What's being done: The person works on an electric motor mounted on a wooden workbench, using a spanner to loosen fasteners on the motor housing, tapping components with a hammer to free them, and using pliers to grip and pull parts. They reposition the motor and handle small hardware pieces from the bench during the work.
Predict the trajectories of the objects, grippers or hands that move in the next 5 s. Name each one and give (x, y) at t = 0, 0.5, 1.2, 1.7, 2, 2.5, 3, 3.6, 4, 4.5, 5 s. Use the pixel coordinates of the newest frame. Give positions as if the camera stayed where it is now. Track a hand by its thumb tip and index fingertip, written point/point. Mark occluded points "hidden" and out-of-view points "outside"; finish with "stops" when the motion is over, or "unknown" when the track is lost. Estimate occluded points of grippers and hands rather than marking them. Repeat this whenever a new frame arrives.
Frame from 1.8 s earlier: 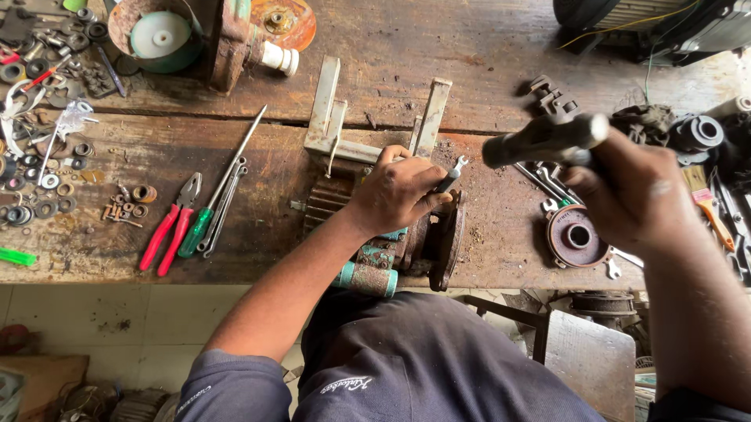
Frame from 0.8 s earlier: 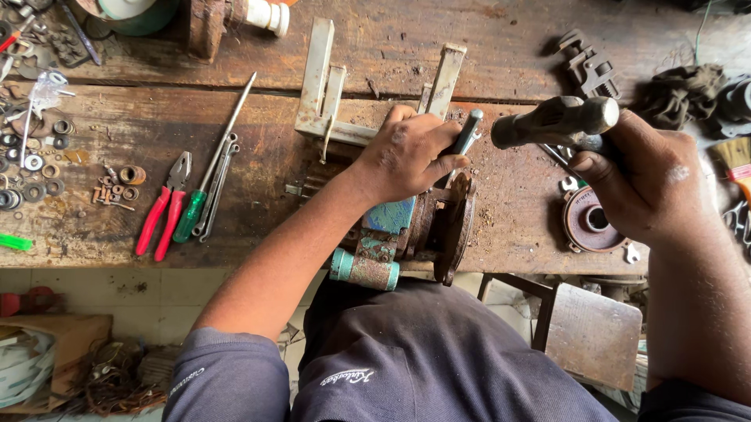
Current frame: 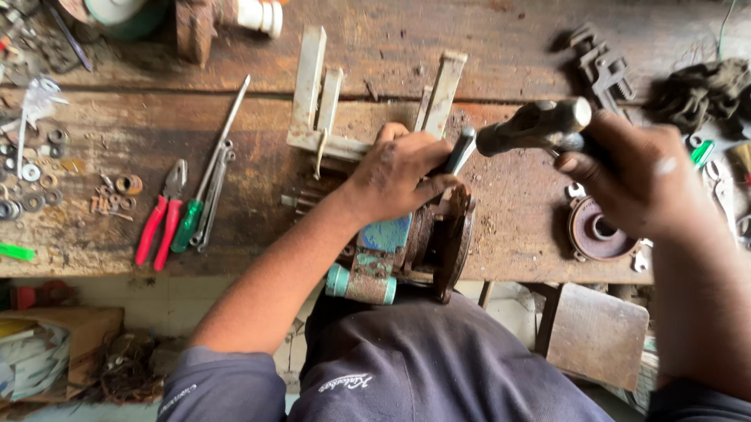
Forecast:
ball-peen hammer: (557, 135) outside (592, 28) (563, 44) (538, 77) (577, 26) (623, 12) (599, 68) (577, 53) (562, 72) (553, 59)
left hand: (456, 184)/(463, 156) (462, 182)/(463, 156) (469, 179)/(456, 162) (458, 175)/(446, 158) (450, 184)/(442, 171) (456, 183)/(449, 169) (462, 197)/(449, 184) (459, 182)/(452, 167) (461, 197)/(447, 181) (460, 181)/(453, 162) (461, 185)/(448, 172)
right hand: (565, 163)/(578, 136) (637, 21)/(615, 37) (596, 59)/(585, 64) (574, 63)/(572, 86) (553, 89)/(539, 83) (579, 36)/(565, 65) (641, 16)/(607, 44) (612, 93)/(587, 107) (564, 90)/(561, 75) (573, 96)/(565, 106) (561, 83)/(563, 93)

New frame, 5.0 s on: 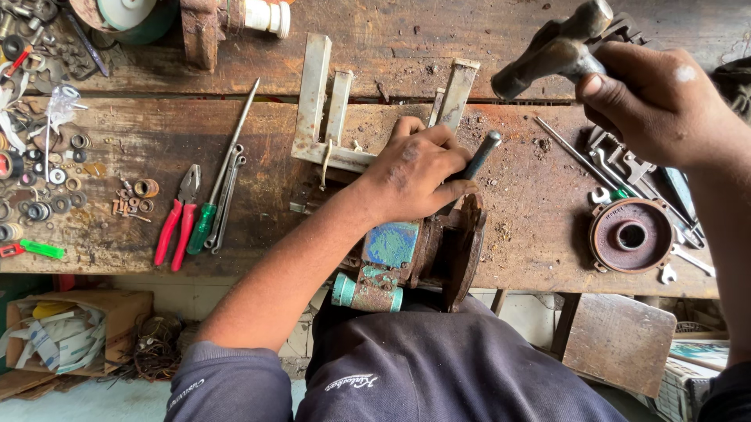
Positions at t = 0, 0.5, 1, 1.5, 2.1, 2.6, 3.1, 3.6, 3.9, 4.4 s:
ball-peen hammer: (575, 61) (569, 72) (559, 90) (561, 95) (563, 97) (559, 103) (572, 105) (643, 101) (629, 115) (709, 67)
steel chisel: (476, 161) (472, 151) (466, 161) (465, 163) (467, 166) (468, 178) stops
left hand: (472, 192)/(459, 178) (479, 185)/(456, 172) (469, 194)/(455, 179) (467, 192)/(456, 180) (470, 198)/(458, 183) (473, 207)/(457, 190) (476, 203)/(466, 185) stops
right hand: (582, 89)/(585, 97) (574, 94)/(575, 92) (565, 117)/(561, 88) (566, 124)/(560, 93) (567, 128)/(562, 97) (570, 130)/(561, 99) (595, 134)/(590, 124) (642, 137)/(626, 134) (627, 147)/(619, 147) (719, 99)/(685, 81)

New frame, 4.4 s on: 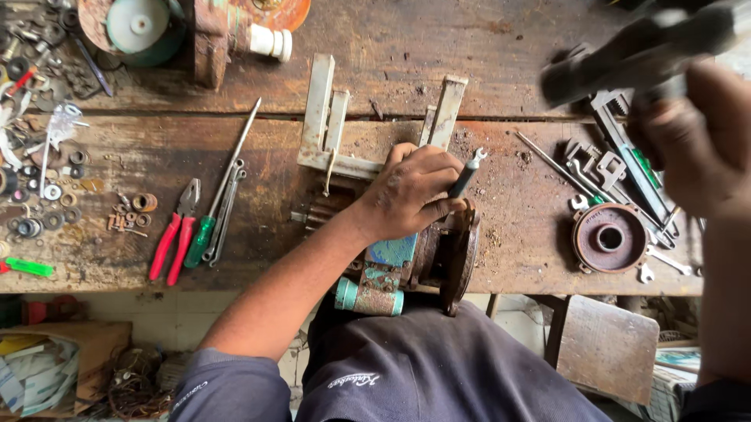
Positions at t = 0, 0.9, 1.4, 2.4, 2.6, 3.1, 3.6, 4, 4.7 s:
ball-peen hammer: (655, 80) (685, 63) (614, 119) (578, 141) (514, 143) (490, 118) (462, 134) (474, 135) (476, 133)
steel chisel: (461, 184) (467, 180) (465, 178) (450, 159) (451, 175) (446, 163) (445, 198) (448, 193) (450, 200)
left hand: (467, 210)/(462, 193) (469, 205)/(459, 189) (468, 203)/(468, 181) (461, 178)/(442, 170) (457, 196)/(432, 186) (444, 186)/(433, 160) (441, 184)/(455, 134) (450, 191)/(460, 167) (452, 187)/(458, 169)
right hand: (665, 104)/(637, 93) (681, 110)/(642, 99) (618, 155)/(606, 144) (558, 160)/(556, 155) (481, 176)/(494, 139) (452, 147)/(475, 116) (459, 170)/(470, 128) (460, 165)/(478, 131) (462, 163)/(484, 127)

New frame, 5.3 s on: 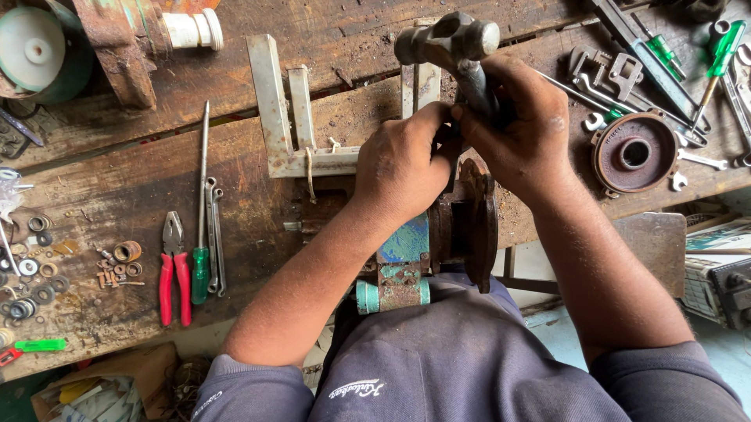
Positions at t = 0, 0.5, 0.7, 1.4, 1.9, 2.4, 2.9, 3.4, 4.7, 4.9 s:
ball-peen hammer: (467, 73) (483, 56) outside outside (513, 5) outside outside outside (522, 5) (519, 9)
steel chisel: (452, 158) (453, 124) (455, 121) (459, 127) (459, 126) (457, 122) (458, 114) (456, 125) stops
left hand: (452, 141)/(452, 117) (460, 141)/(445, 131) (466, 135)/(444, 129) (469, 152)/(444, 142) (469, 146)/(445, 139) (471, 140)/(444, 134) (470, 137)/(445, 128) (469, 144)/(442, 133) stops
right hand: (458, 112)/(477, 68) (493, 98)/(501, 43) (561, 10)/outside outside outside outside/(582, 7) (538, 1)/outside outside (538, 27)/(557, 24) (535, 28)/(553, 25)

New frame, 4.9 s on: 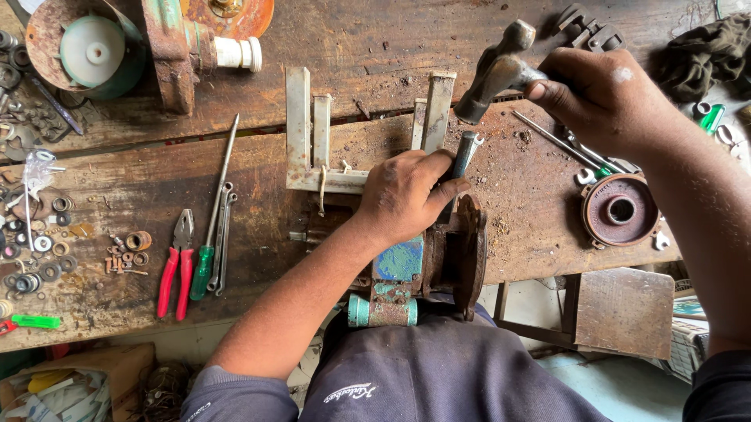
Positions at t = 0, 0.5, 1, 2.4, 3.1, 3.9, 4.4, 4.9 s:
ball-peen hammer: (519, 76) (525, 48) (533, 73) (555, 86) (538, 78) (526, 80) (576, 68) (559, 203)
steel chisel: (460, 164) (461, 163) (462, 160) (461, 167) (461, 167) (467, 170) (463, 184) (594, 266)
left hand: (468, 186)/(442, 176) (470, 182)/(444, 173) (471, 188)/(446, 178) (470, 185)/(455, 168) (469, 184)/(449, 170) (474, 191)/(463, 163) (470, 198)/(452, 183) (551, 269)/(559, 255)
right hand: (531, 94)/(547, 92) (524, 77)/(541, 78) (556, 66)/(555, 67) (555, 115)/(566, 107) (541, 105)/(546, 86) (554, 79)/(564, 65) (600, 83)/(594, 79) (546, 211)/(566, 179)

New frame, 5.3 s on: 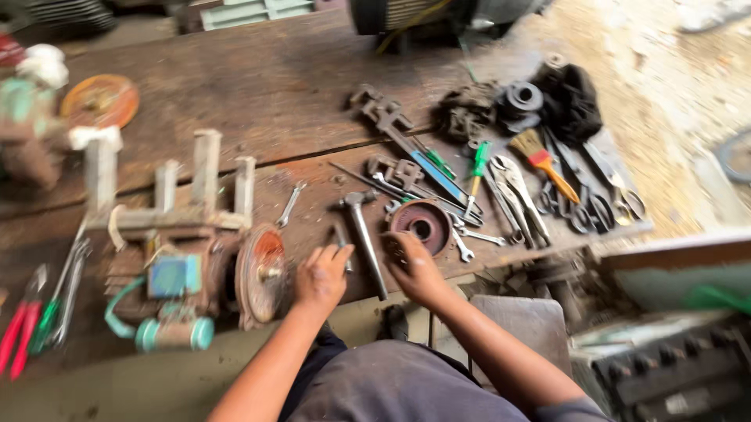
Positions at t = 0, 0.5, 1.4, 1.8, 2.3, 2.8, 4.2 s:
red-handled pliers: (23, 322) (23, 322) outside outside (257, 192) (297, 187) (260, 197)
rusty teal electric motor with metal stand: (176, 267) (176, 267) (176, 267) (176, 267) (176, 267) (222, 270) (219, 283)
left hand: (345, 257)/(358, 236) (316, 316)/(303, 304) outside outside (123, 199)/(116, 176) (230, 219)/(219, 196) (225, 248)/(224, 216)
right hand: (379, 255)/(374, 225) (359, 285)/(350, 273) (81, 400)/(63, 379) outside (245, 201)/(268, 126) (280, 178)/(305, 128) (238, 191)/(259, 167)

